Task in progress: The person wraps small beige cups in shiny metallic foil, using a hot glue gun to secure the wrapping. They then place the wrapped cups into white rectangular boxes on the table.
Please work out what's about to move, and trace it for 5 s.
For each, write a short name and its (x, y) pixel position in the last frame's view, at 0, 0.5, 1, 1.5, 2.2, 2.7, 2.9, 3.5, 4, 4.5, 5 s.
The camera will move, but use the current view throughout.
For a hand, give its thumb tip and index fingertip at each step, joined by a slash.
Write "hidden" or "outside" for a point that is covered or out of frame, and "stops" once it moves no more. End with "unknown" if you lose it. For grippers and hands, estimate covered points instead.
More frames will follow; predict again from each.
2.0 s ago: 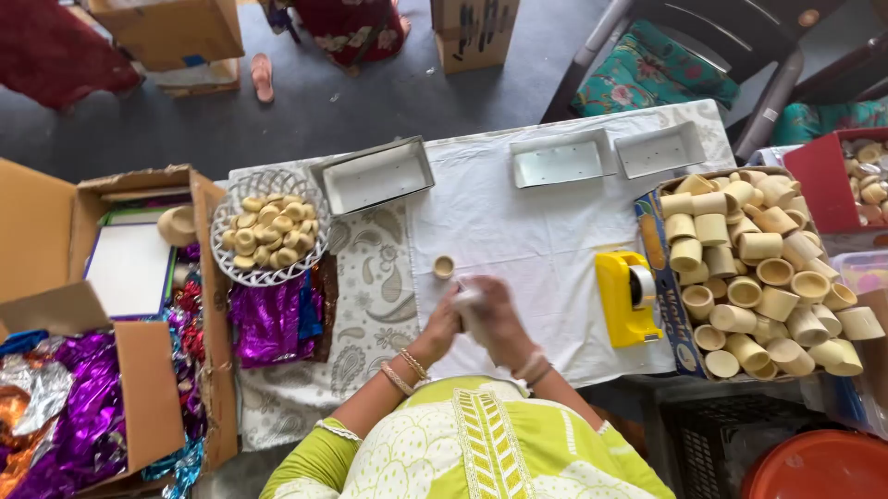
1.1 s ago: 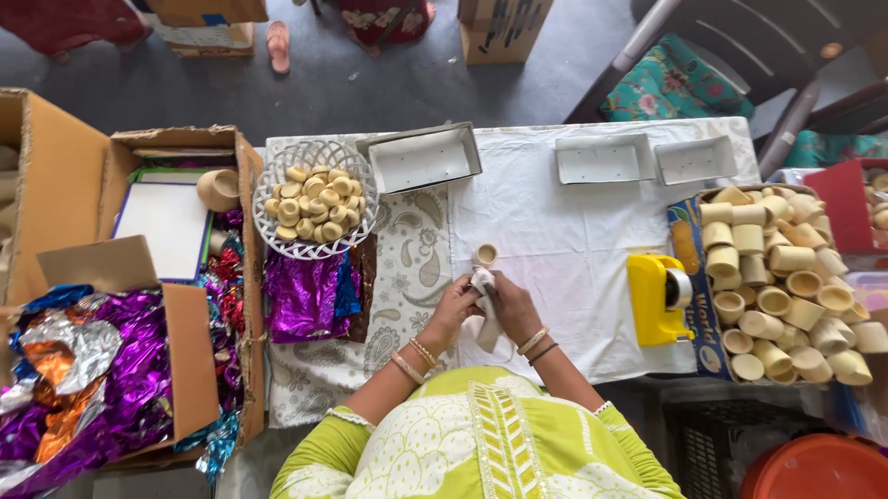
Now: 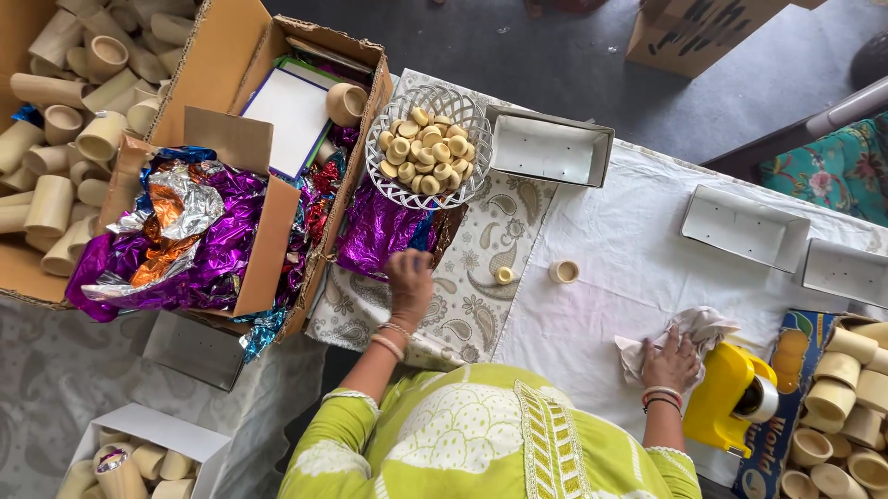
blue and silver foil sheet: (422, 236) (422, 236) (422, 236) (422, 236) (422, 236) (411, 260) (396, 251) (389, 270) (407, 298) (458, 296) (452, 247)
left hand: (427, 269)/(426, 254) (372, 245)/(371, 237) (384, 253)/(407, 229) (407, 271)/(406, 223) (404, 265)/(406, 222) (403, 262)/(406, 258) (396, 258)/(397, 255) (364, 295)/(371, 274) (385, 342)/(402, 320) (411, 262)/(405, 236) (425, 261)/(405, 222)
right hand: (651, 336)/(675, 325) (578, 283)/(581, 270) (443, 251)/(428, 237) (439, 243)/(426, 236) (431, 242)/(420, 236) (414, 238)/(410, 223) (415, 239)/(414, 214) (425, 250)/(422, 216) (451, 238)/(445, 243) (477, 269)/(464, 257) (458, 196)/(472, 206)

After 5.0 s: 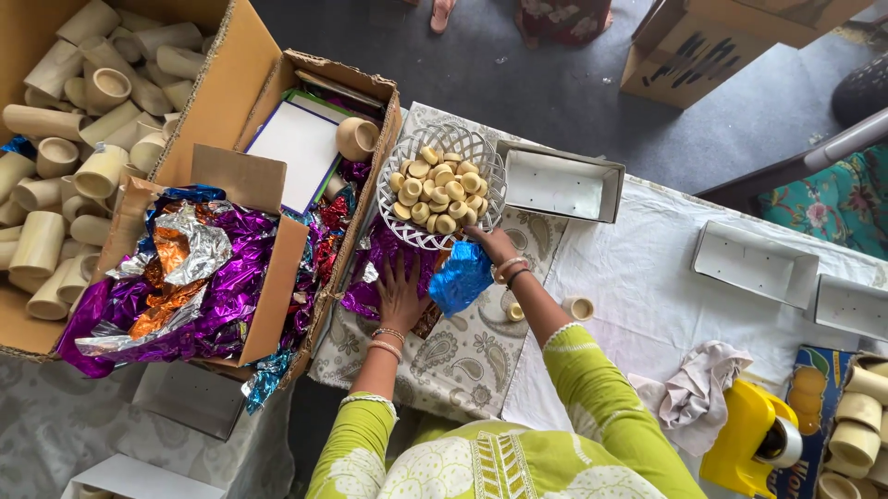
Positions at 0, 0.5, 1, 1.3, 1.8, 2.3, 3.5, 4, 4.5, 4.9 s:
small beige wooden cup: (579, 308) (579, 308) (579, 308) (579, 308) (579, 308) (579, 308) (579, 308) (579, 308) (581, 301) (612, 328)
blue and silver foil sheet: (459, 279) (449, 271) (446, 307) (495, 322) (540, 358) (552, 351) (560, 374) (554, 349) (547, 353) (567, 347)
white lattice basket of wooden lids: (441, 186) (437, 185) (436, 213) (439, 205) stops
left hand: (433, 293)/(415, 254) (429, 286)/(414, 251) (411, 290)/(405, 264) (438, 305)/(442, 289) (521, 332)/(519, 330) (521, 315)/(514, 321) (543, 353)/(539, 347) (526, 322)/(527, 313) (508, 337)/(520, 336) (531, 332)/(548, 315)
right hand: (467, 228)/(480, 239) (467, 235)/(461, 240) (457, 257)/(449, 269) (510, 288)/(505, 276) (584, 351)/(591, 330) (609, 347)/(611, 337) (618, 379)/(604, 364) (600, 340)/(603, 335) (569, 301)/(582, 286) (633, 314)/(618, 309)

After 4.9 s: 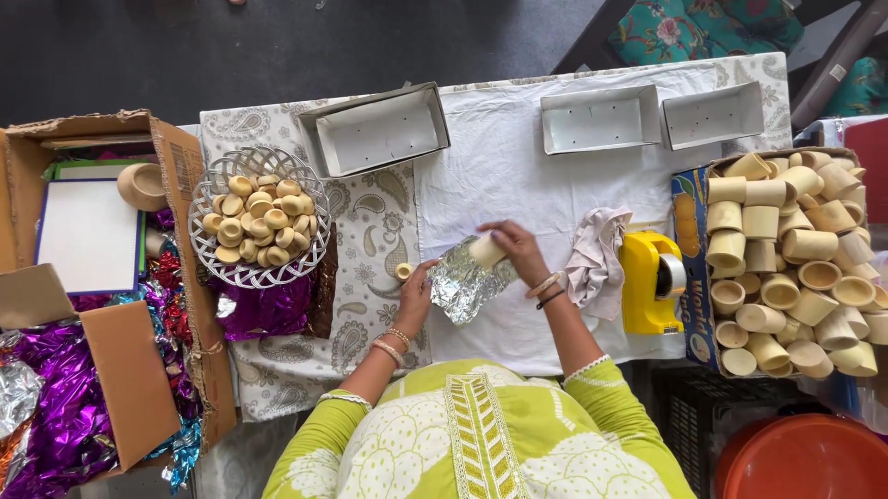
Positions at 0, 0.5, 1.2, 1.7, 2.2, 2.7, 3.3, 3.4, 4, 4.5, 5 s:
small beige wooden cup: (486, 251) (461, 255) (469, 258) hidden hidden hidden hidden hidden hidden hidden hidden
blue and silver foil sheet: (468, 281) (477, 253) (487, 246) (480, 248) (476, 245) (479, 251) (475, 252) (474, 252) (466, 251) (469, 253) (476, 251)
left hand: (430, 284)/(438, 261) (433, 278)/(443, 262) (458, 272)/(455, 264) (466, 245)/(461, 241) (464, 274)/(480, 259) (462, 270)/(475, 263) (458, 269)/(477, 259) (457, 270)/(476, 258) (461, 264)/(469, 247) (461, 264)/(469, 239) (460, 261)/(461, 252)
right hand: (497, 229)/(485, 230) (452, 272)/(460, 236) (457, 297)/(473, 262) (479, 264)/(486, 253) (482, 259)/(485, 247) (484, 275)/(504, 249) (482, 229)/(482, 215) (475, 232)/(473, 216) (474, 244)/(471, 243) (476, 263)/(469, 251) (481, 271)/(469, 252)

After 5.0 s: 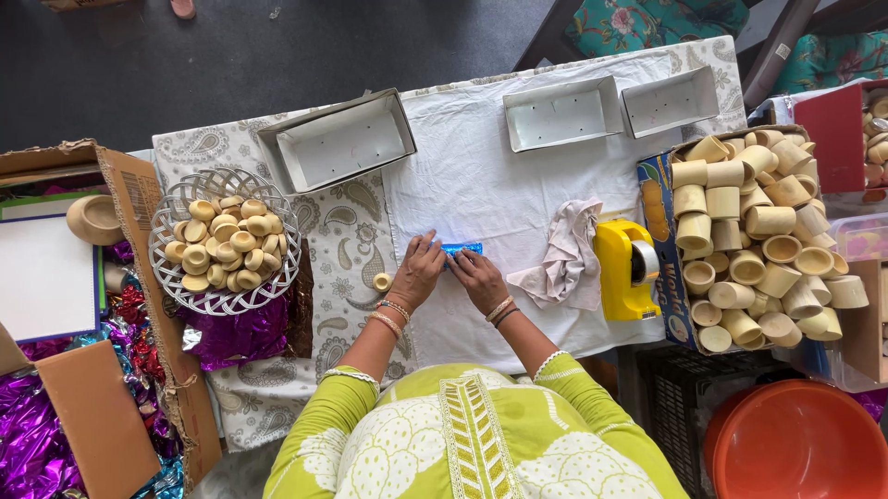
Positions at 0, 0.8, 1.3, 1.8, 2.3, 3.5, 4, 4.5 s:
blue and silver foil sheet: (455, 252) (456, 256) (454, 251) (446, 250) (442, 253) (437, 244) (442, 244) (444, 242)
left hand: (440, 263)/(440, 254) (436, 268)/(441, 253) (435, 265)/(445, 253) (420, 248)/(428, 235) (426, 267)/(411, 263) (437, 253)/(435, 234) (437, 253)/(437, 239) (444, 259)/(443, 242)
right hand: (461, 271)/(448, 254) (480, 268)/(476, 248) (478, 260)/(476, 250) (455, 262)/(445, 250) (453, 264)/(444, 253) (447, 250)/(451, 230) (447, 245)/(450, 231) (449, 241)/(454, 236)

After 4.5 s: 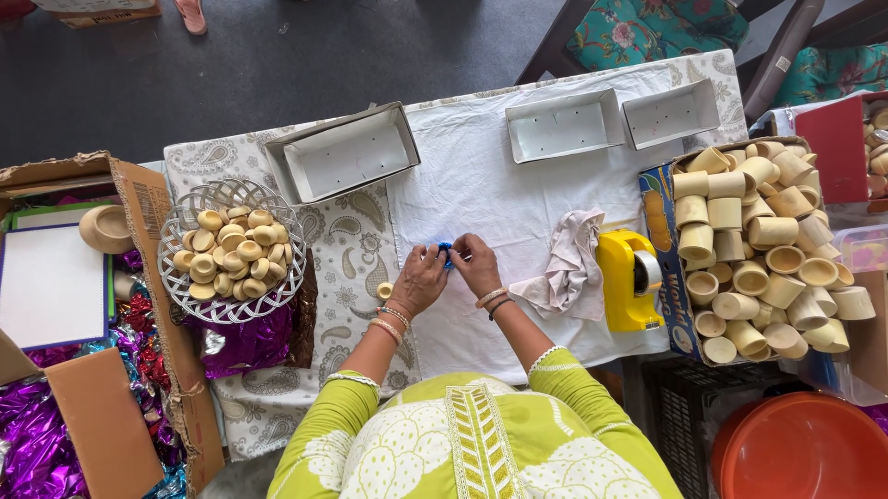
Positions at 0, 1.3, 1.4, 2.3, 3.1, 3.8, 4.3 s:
left hand: (445, 271)/(444, 253) (440, 247)/(440, 242) (439, 254)/(438, 247) (429, 267)/(441, 252) (443, 266)/(451, 252) (445, 253)/(444, 250) (437, 254)/(435, 253)
right hand: (451, 252)/(455, 248) (453, 266)/(451, 261) (452, 265)/(451, 258) (452, 264)/(448, 247) (462, 260)/(458, 248) (474, 261)/(477, 228) (481, 255)/(483, 245)

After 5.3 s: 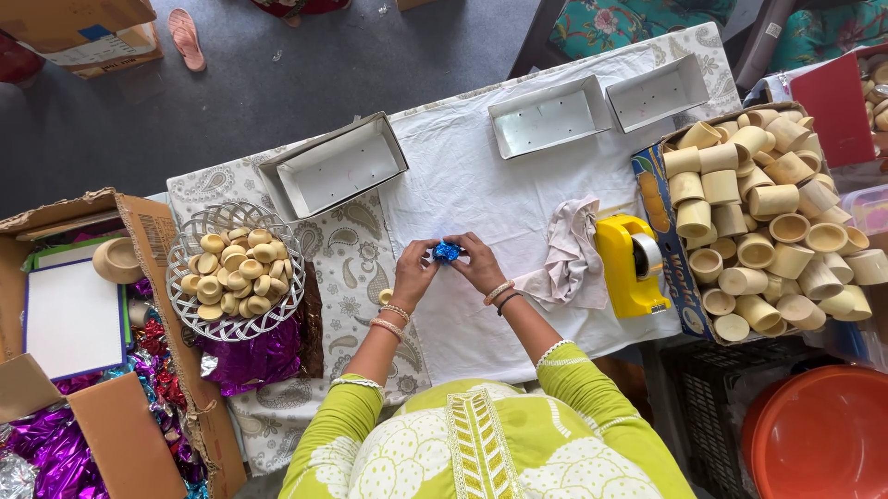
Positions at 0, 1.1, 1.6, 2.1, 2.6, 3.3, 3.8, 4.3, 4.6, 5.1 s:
right hand: (446, 263)/(443, 237) (452, 256)/(455, 238) (451, 255)/(452, 238) (450, 251)/(443, 233) (446, 253)/(447, 248) (444, 258)/(443, 247) (448, 256)/(450, 252) (469, 264)/(445, 247) (471, 267)/(446, 249) (652, 287)/(654, 280)

